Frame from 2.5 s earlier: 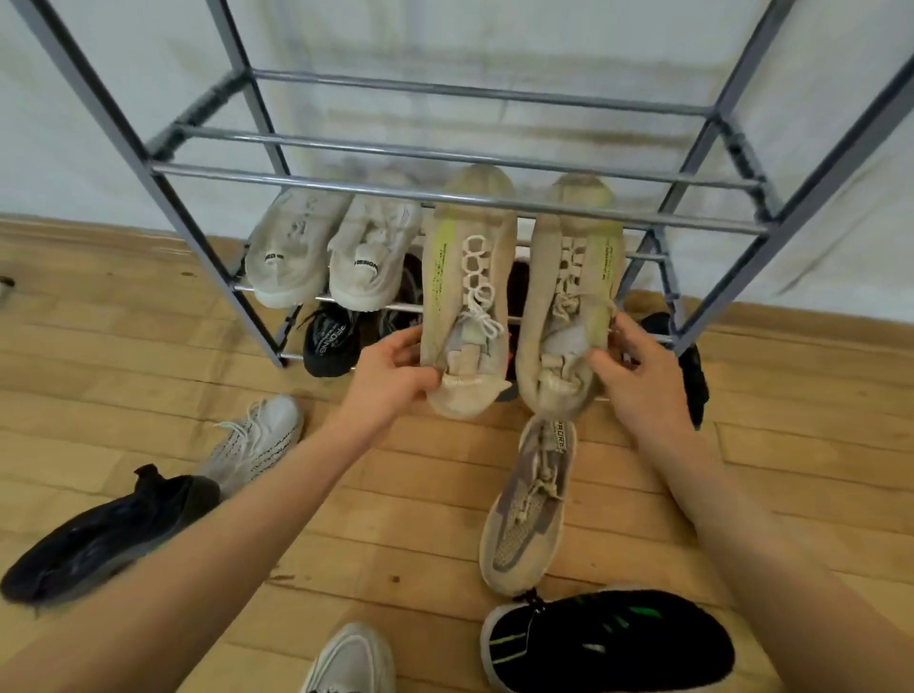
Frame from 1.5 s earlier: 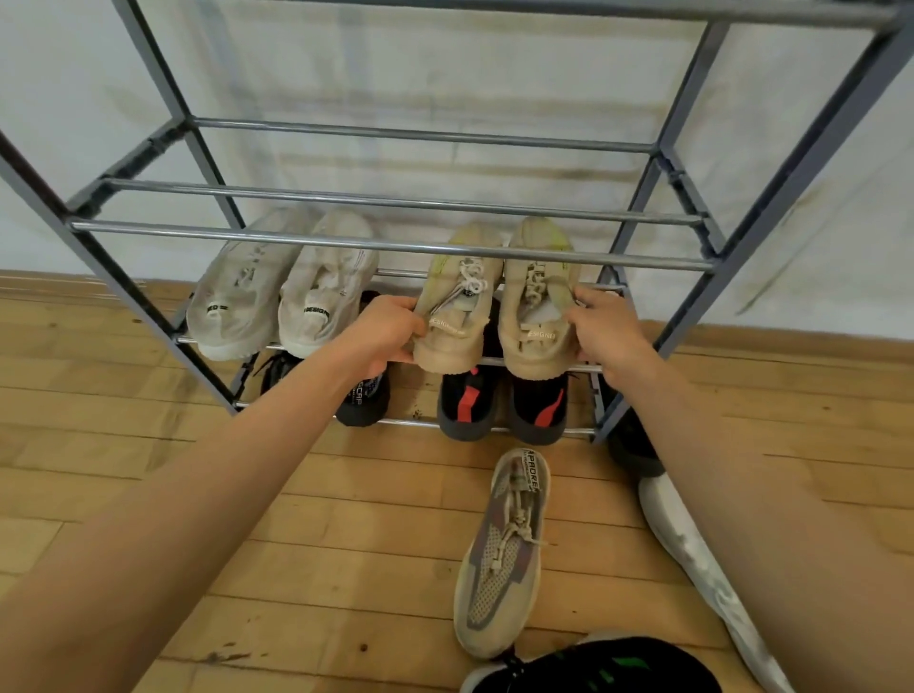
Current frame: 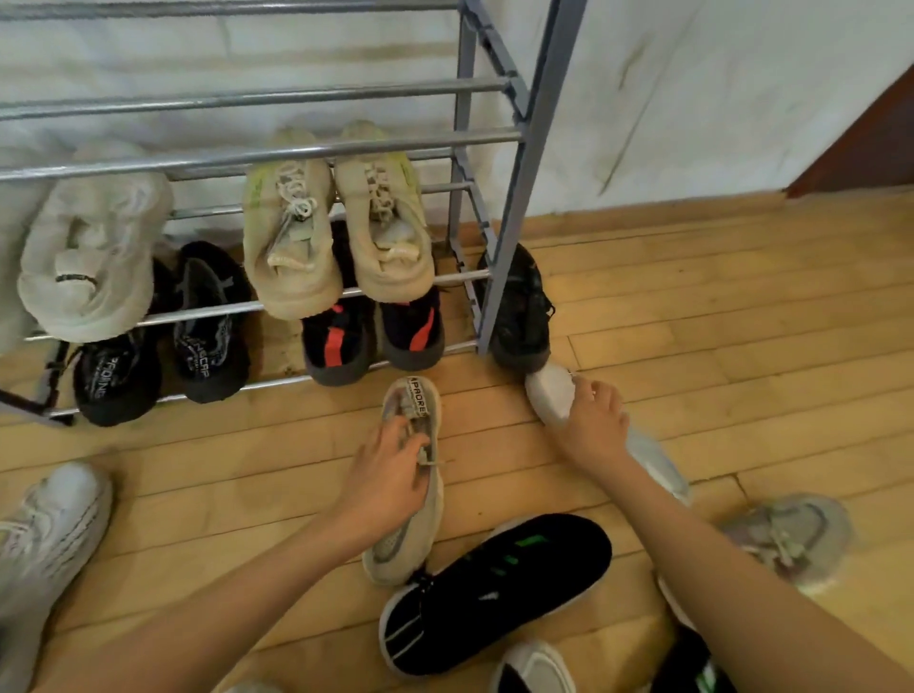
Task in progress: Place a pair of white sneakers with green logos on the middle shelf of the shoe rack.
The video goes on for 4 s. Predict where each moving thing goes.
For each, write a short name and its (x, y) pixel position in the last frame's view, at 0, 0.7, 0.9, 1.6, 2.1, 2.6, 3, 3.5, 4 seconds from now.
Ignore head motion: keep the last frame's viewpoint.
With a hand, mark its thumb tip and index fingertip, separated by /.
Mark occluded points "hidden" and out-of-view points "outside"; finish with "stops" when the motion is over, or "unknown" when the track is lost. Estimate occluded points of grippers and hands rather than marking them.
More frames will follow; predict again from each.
white sneaker with green logo: (43, 557) (43, 557) (43, 557) (43, 557) (8, 586) (82, 567) (247, 486) (252, 496) (268, 504)
white sneaker with green logo: (607, 433) (599, 463) (593, 463) (441, 460) (387, 449) (377, 459) (390, 468) (408, 464) (391, 474)
beige sneaker with letters: (406, 479) (421, 474) (370, 509) stops
left hand: (431, 469)/(431, 432) (423, 483)/(420, 436) (480, 510)/(484, 473) (386, 554)/(385, 554) (126, 538)/(76, 493) (165, 502)/(167, 474) (250, 498)/(229, 447) (208, 562)/(207, 533) (255, 571)/(241, 533)
right hand: (553, 417)/(577, 376) (575, 459)/(613, 408) (573, 451)/(621, 404) (424, 458)/(447, 371) (335, 468)/(325, 430) (320, 456)/(320, 419) (378, 444)/(374, 397) (444, 513)/(456, 476) (442, 507)/(451, 492)

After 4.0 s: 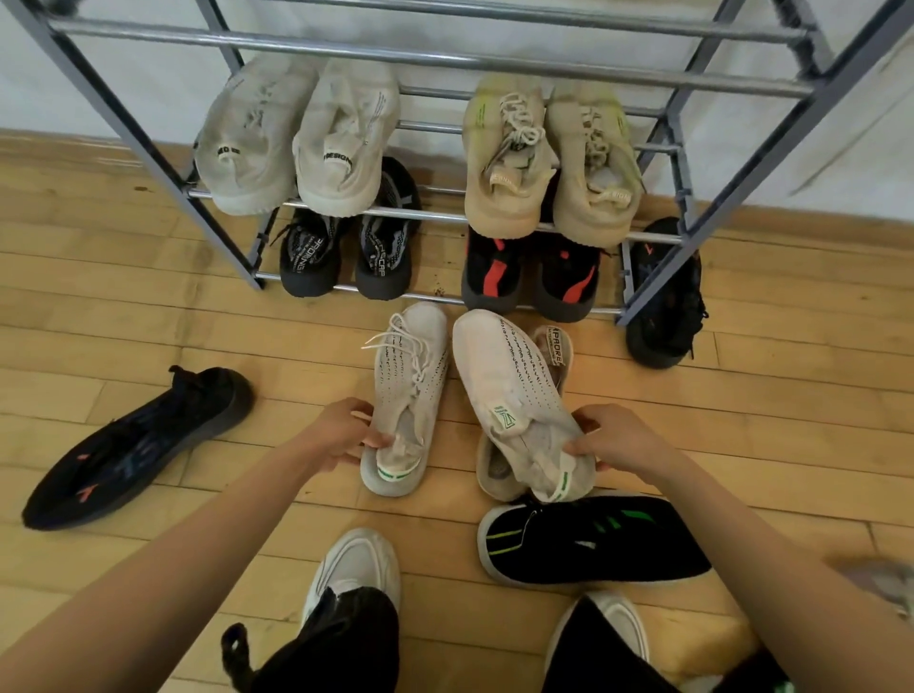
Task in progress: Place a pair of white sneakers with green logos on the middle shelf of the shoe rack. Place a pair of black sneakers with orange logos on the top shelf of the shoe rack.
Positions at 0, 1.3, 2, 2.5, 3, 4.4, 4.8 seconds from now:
white sneaker with green logo: (406, 397) (245, 133) outside outside outside (159, 25) (159, 25)
white sneaker with green logo: (520, 404) (422, 113) outside outside outside (294, 19) (294, 19)
black sneaker with orange logo: (137, 447) (137, 447) (137, 447) (137, 447) (137, 447) (384, 397) (387, 395)
left hand: (392, 446)/(379, 414) (242, 291)/(228, 189) outside outside outside (385, 427)/(424, 383) (417, 440)/(413, 423)
right hand: (565, 446)/(570, 437) (508, 204)/(511, 161) outside outside outside (463, 433)/(459, 413) (445, 424)/(442, 411)

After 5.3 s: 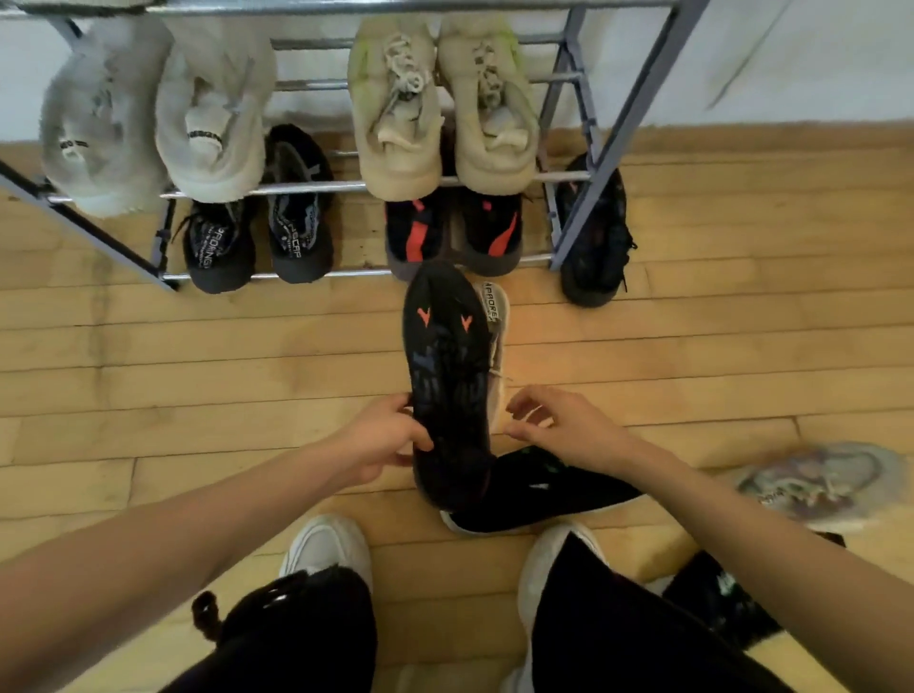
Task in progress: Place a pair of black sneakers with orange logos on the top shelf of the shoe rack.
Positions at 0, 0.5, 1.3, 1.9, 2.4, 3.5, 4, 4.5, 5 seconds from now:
black sneaker with orange logo: (448, 383) (607, 399) (601, 392) (588, 367) (576, 350) (488, 356) (497, 354) (497, 354) (471, 358)
black sneaker with orange logo: (594, 231) (594, 231) (594, 231) (594, 231) (594, 231) (638, 279) (584, 348) (415, 344) (381, 355)
beige sneaker with letters: (814, 486) (814, 486) (779, 447) (684, 353) (690, 345) (684, 359) stops
left hand: (429, 445)/(442, 403) (551, 445)/(571, 420) (542, 428)/(561, 404) (530, 401)/(541, 377) (513, 387)/(532, 354) (439, 383)/(449, 351) (544, 371)/(524, 367) (372, 404)/(388, 386) (340, 423)/(348, 391)
right hand: (504, 424)/(507, 414) (720, 470)/(735, 433) (753, 468)/(759, 473) (690, 433)/(691, 415) (663, 371)/(660, 350) (653, 338)/(654, 333) (574, 427)/(570, 422) (492, 422)/(504, 417) (463, 415)/(465, 413)

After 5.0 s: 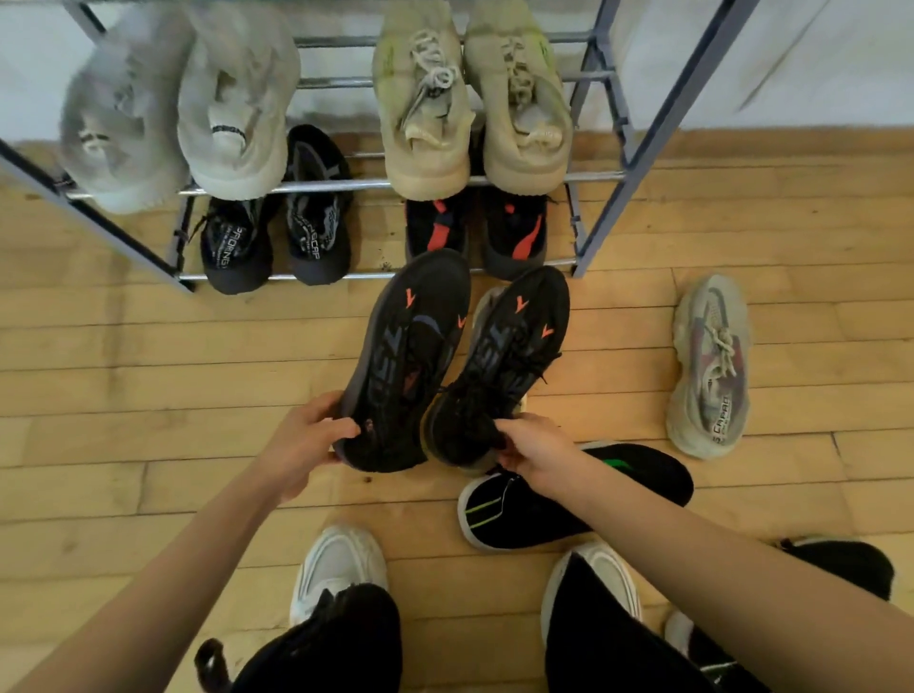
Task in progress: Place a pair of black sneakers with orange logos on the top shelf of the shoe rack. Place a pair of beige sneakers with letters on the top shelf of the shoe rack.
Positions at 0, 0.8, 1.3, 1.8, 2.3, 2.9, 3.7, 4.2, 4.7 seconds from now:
black sneaker with orange logo: (500, 366) (618, 191) outside outside outside outside stops
black sneaker with orange logo: (404, 360) (402, 219) outside outside outside outside stops
beige sneaker with letters: (483, 307) (483, 307) (483, 307) (483, 307) (483, 307) (483, 307) (487, 379) (441, 394) (431, 378)
beige sneaker with letters: (710, 366) (710, 366) (710, 366) (710, 366) (710, 366) (710, 366) (719, 360) (707, 349) (498, 336)
left hand: (359, 431)/(367, 398) (335, 353)/(336, 287) (302, 186)/(318, 119) outside outside outside (492, 404)/(459, 377) (413, 361)/(446, 346) (438, 398)/(397, 392)
right hand: (486, 424)/(487, 423) (587, 323)/(594, 285) (593, 163)/(595, 141) outside outside outside (684, 396)/(727, 370) (693, 397)/(682, 370) (526, 380)/(508, 357)

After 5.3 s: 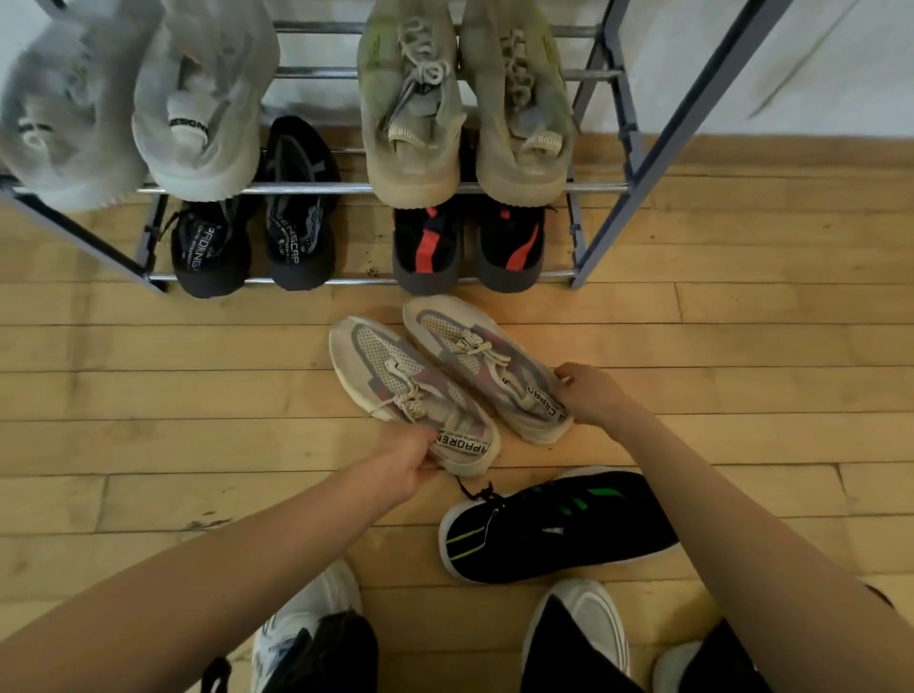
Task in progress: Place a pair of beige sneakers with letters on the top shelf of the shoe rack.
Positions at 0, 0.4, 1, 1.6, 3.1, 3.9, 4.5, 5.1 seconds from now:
beige sneaker with letters: (411, 396) (378, 396) (333, 385) outside hidden hidden hidden hidden
beige sneaker with letters: (487, 367) (480, 379) (501, 391) (588, 103) hidden hidden hidden hidden
left hand: (437, 434)/(439, 425) (389, 418)/(388, 419) (318, 457)/(327, 399) outside unknown
right hand: (552, 381)/(553, 385) (523, 409)/(535, 411) (550, 412)/(576, 403) (826, 247)/(811, 137) unknown

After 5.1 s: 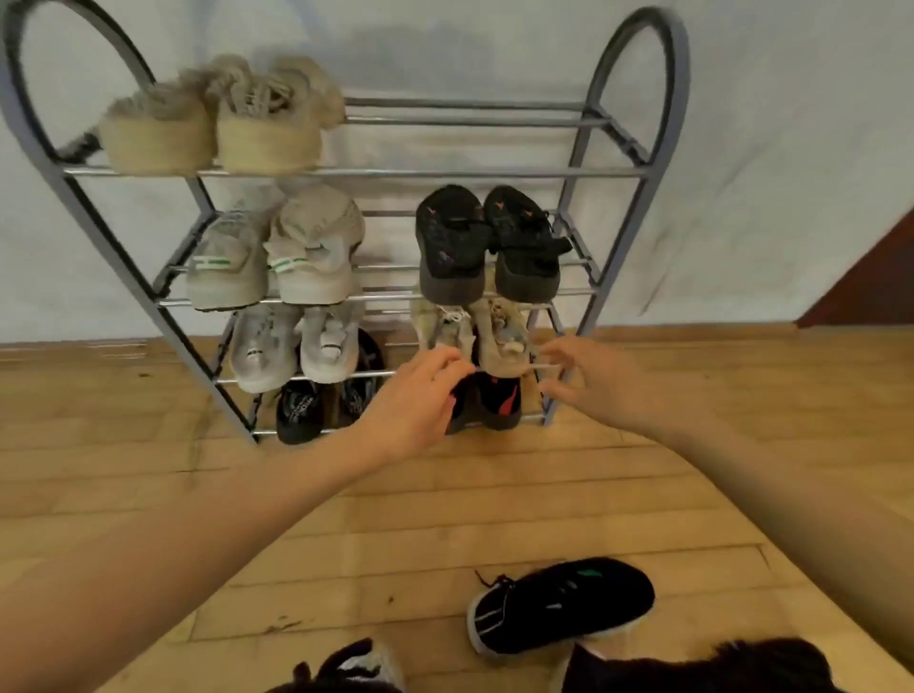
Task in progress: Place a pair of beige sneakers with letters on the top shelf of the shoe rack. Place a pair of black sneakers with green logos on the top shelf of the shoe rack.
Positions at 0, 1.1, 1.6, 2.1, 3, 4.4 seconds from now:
black sneaker with green logo: (561, 606) (566, 598) (485, 505) (484, 506) (489, 515) (507, 257)
black sneaker with green logo: (771, 660) outside (572, 494) (558, 504) (551, 511) (669, 227)
left hand: (444, 402)/(464, 369) (522, 564)/(528, 560) (430, 501)/(443, 503) (471, 556)/(437, 531) (447, 578)/(452, 542) (444, 387)/(447, 322)
right hand: (532, 379)/(532, 346) (706, 621)/(688, 625) (539, 482)/(527, 467) (564, 529)/(591, 526) (551, 573)/(558, 564) (606, 345)/(616, 294)

